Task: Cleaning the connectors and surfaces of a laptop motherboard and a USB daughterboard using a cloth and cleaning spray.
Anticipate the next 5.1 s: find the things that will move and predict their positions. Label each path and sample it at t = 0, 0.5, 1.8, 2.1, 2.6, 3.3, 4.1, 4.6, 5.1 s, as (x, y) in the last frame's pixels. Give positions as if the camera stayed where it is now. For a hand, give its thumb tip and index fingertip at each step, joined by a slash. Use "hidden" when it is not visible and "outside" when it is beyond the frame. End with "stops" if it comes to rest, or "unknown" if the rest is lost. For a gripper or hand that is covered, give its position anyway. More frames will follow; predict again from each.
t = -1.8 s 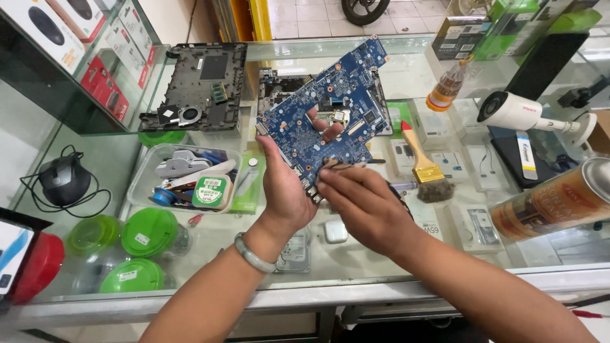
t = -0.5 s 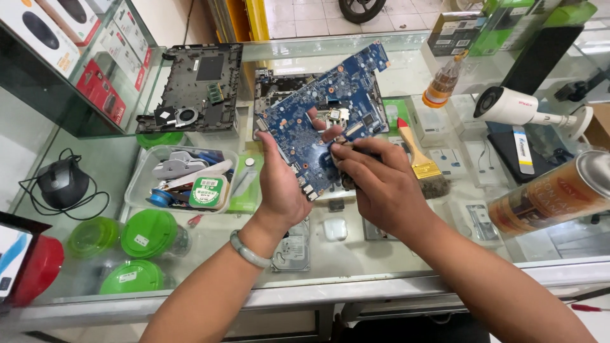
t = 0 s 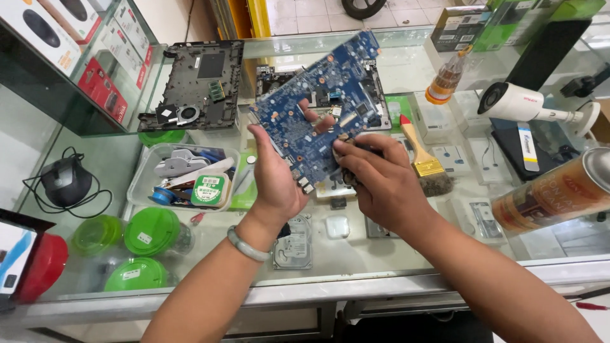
blue laptop motherboard: (319, 110) (322, 114) (325, 114) (326, 116) (330, 117) (327, 115) (336, 124) (326, 120) (335, 124)
black and beige patterned cloth: (348, 174) (340, 177) (342, 200) (347, 166) (393, 199) (333, 195) (320, 194) (377, 189) (338, 211)
left hand: (250, 126)/(307, 102) (257, 129)/(313, 108) (254, 136)/(311, 110) (259, 135)/(317, 110) (262, 140)/(325, 114) (259, 135)/(319, 110) (274, 137)/(337, 123) (267, 131)/(320, 107) (276, 137)/(332, 118)
right hand: (356, 166)/(340, 160) (345, 171)/(334, 169) (338, 189)/(325, 189) (348, 170)/(336, 163) (331, 190)/(314, 183) (342, 190)/(325, 188) (329, 192)/(317, 187) (399, 136)/(395, 129) (336, 189)/(315, 185)

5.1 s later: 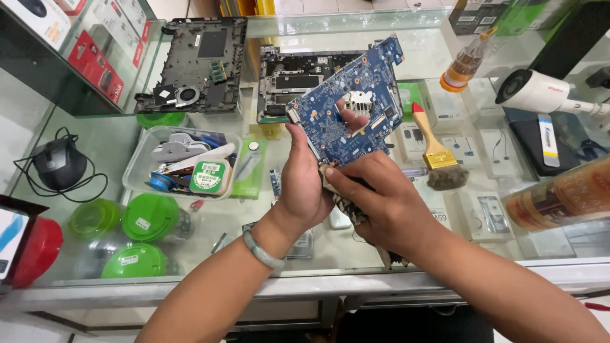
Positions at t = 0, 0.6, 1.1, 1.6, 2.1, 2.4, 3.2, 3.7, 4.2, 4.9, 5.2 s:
blue laptop motherboard: (348, 110) (349, 104) (304, 85) (301, 86) (302, 89) (306, 88) (312, 98) (308, 99) (316, 97) (308, 99) (308, 99)
black and beige patterned cloth: (355, 210) (357, 212) (390, 230) (342, 244) stops
orange and green spray can: (562, 197) (562, 197) (562, 197) (562, 197) (564, 179) (459, 194) (449, 184) (448, 189) (436, 162) (555, 167) (563, 162)
left hand: (283, 122)/(344, 103) (282, 119)/(347, 97) (235, 100)/(292, 74) (232, 96)/(291, 72) (236, 94)/(296, 76) (236, 93)/(297, 75) (251, 103)/(307, 86) (249, 103)/(300, 88) (258, 107)/(328, 103) (246, 100)/(301, 83) (247, 101)/(300, 84)
right hand: (346, 181)/(324, 176) (346, 183)/(327, 167) (371, 215)/(361, 198) (515, 189)/(560, 213) outside/(592, 122) (478, 179)/(496, 92) (348, 183)/(309, 151) (351, 192)/(310, 161) (333, 163)/(295, 135) (571, 127)/(590, 138) (450, 196)/(471, 164)

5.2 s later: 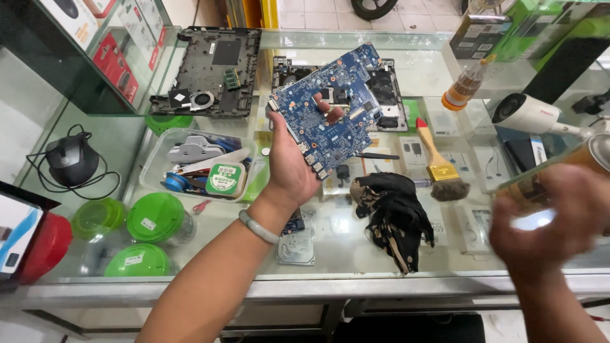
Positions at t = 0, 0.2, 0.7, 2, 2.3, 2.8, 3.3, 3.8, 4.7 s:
blue laptop motherboard: (325, 109) (328, 109) (339, 113) (344, 113) (340, 113) (338, 111) (337, 112) (359, 114) (351, 115)
black and beige patterned cloth: (394, 212) (394, 212) (340, 193) (377, 227) (374, 224) (372, 226) (366, 218) (367, 206) (352, 211)
left hand: (267, 108)/(319, 95) (268, 113)/(321, 94) (286, 122)/(336, 105) (283, 121)/(339, 101) (277, 119)/(334, 101) (276, 120)/(328, 98) (278, 119)/(330, 98) (298, 127)/(361, 119) (295, 124)/(347, 106)
right hand: (457, 203)/(476, 174) (362, 214)/(369, 180) (335, 180)/(326, 168) (343, 183)/(336, 176) (340, 187)/(331, 180) (342, 193)/(337, 195) (339, 186)/(334, 186) (348, 172)/(346, 163) (343, 188)/(338, 189)

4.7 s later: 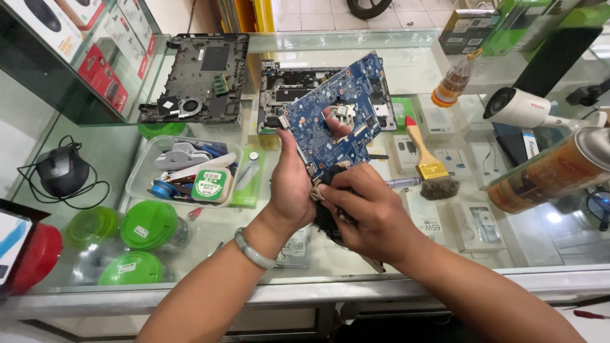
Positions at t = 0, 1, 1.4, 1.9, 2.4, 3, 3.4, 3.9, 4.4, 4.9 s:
blue laptop motherboard: (334, 117) (316, 113) (316, 123) (300, 109) (297, 127) (302, 128) (295, 129) (302, 129) (289, 120) (289, 120)
black and beige patterned cloth: (330, 215) (342, 228) (342, 222) (366, 199) (369, 188) (376, 195) (382, 178) (376, 195) (387, 187) (366, 198)
left hand: (277, 129)/(330, 108) (255, 125)/(307, 99) (277, 132)/(316, 117) (340, 148)/(292, 108) (353, 154)/(316, 110) (362, 166)/(331, 121) (354, 158)/(319, 117) (362, 166)/(334, 121) (339, 154)/(315, 117) (343, 153)/(315, 114)
right hand: (325, 192)/(320, 193) (327, 210)/(317, 210) (330, 192)/(329, 177) (372, 157)/(382, 157) (385, 147)/(383, 138) (383, 147)/(388, 142) (412, 133)/(418, 132) (376, 153)/(385, 150) (395, 145)/(400, 136) (353, 170)/(364, 151)

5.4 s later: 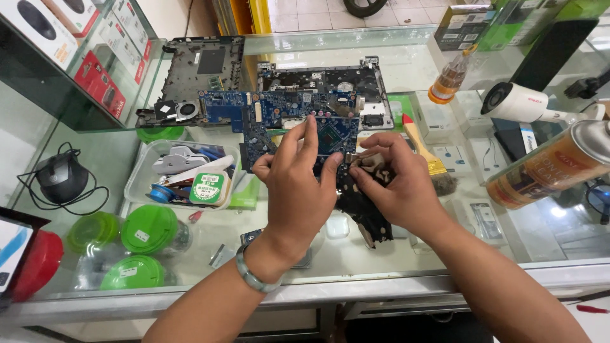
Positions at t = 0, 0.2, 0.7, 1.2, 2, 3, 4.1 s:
blue laptop motherboard: (286, 124) (284, 123) (280, 121) (291, 125) (320, 123) (328, 126) (307, 128)
black and beige patterned cloth: (365, 200) (370, 195) (364, 198) (367, 200) (407, 166) (406, 174) (412, 168)
left hand: (341, 155)/(313, 118) (341, 153)/(310, 115) (339, 151)/(307, 114) (350, 155)/(317, 118) (361, 168)/(355, 135) (362, 175)/(358, 140) (270, 134)/(311, 117)
right hand: (355, 173)/(365, 147) (369, 165)/(372, 128) (357, 168)/(364, 139) (353, 174)/(373, 145) (448, 118)/(457, 110) (451, 118)/(453, 121) (464, 123)/(468, 105)

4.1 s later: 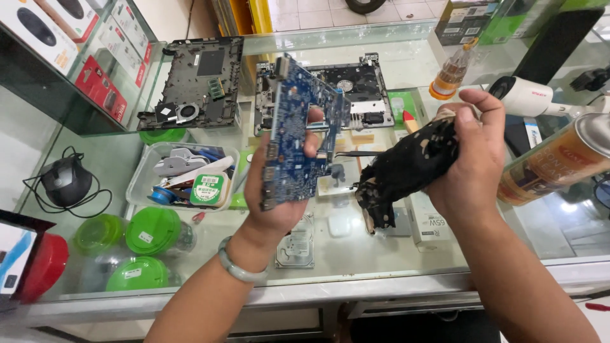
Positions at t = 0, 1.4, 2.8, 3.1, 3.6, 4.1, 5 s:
blue laptop motherboard: (300, 129) (332, 150) (313, 113) (314, 114) (304, 114) (300, 115) (290, 110)
black and beige patterned cloth: (410, 167) (336, 212) (348, 204) (320, 205) (329, 198) (331, 194) (325, 198)
left hand: (263, 135)/(304, 117) (313, 157)/(324, 143) (272, 136)/(308, 112) (271, 140)/(295, 105) (257, 136)/(296, 112) (259, 139)/(296, 114) (244, 135)/(278, 108)
right hand: (462, 120)/(466, 101) (332, 215)/(335, 203) (346, 200)/(350, 207) (327, 219)/(327, 219) (330, 208)/(336, 208) (321, 222)/(324, 219) (325, 214)/(329, 215)

